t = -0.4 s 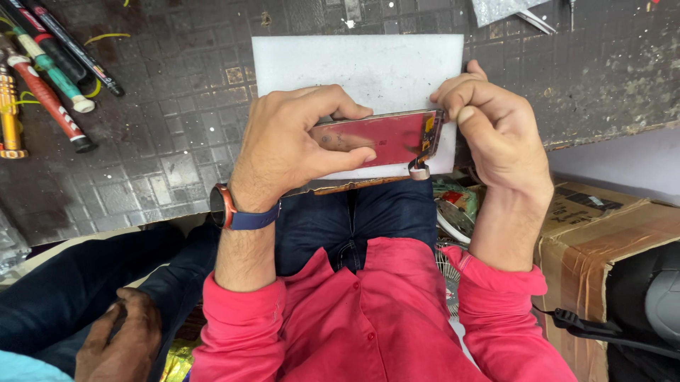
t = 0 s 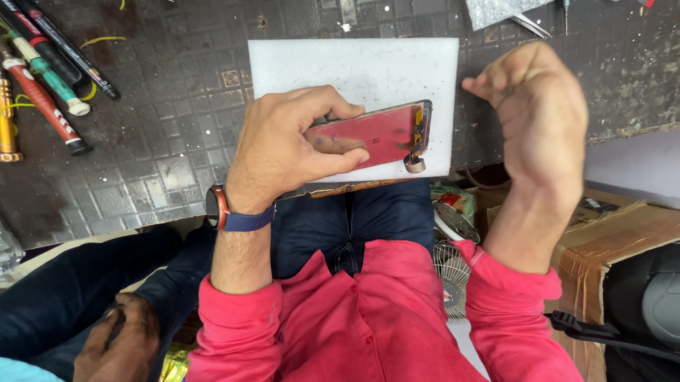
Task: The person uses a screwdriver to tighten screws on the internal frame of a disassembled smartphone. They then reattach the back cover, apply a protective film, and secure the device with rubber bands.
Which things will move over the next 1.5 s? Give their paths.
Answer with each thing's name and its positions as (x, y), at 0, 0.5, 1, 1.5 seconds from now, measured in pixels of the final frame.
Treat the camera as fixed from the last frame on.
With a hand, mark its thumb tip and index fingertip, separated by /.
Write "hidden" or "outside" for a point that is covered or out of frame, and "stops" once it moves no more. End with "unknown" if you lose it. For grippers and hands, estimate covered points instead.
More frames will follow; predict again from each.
right hand: (517, 70)/(502, 81) (433, 110)/(442, 111) (437, 106)/(447, 112) (522, 64)/(511, 84)

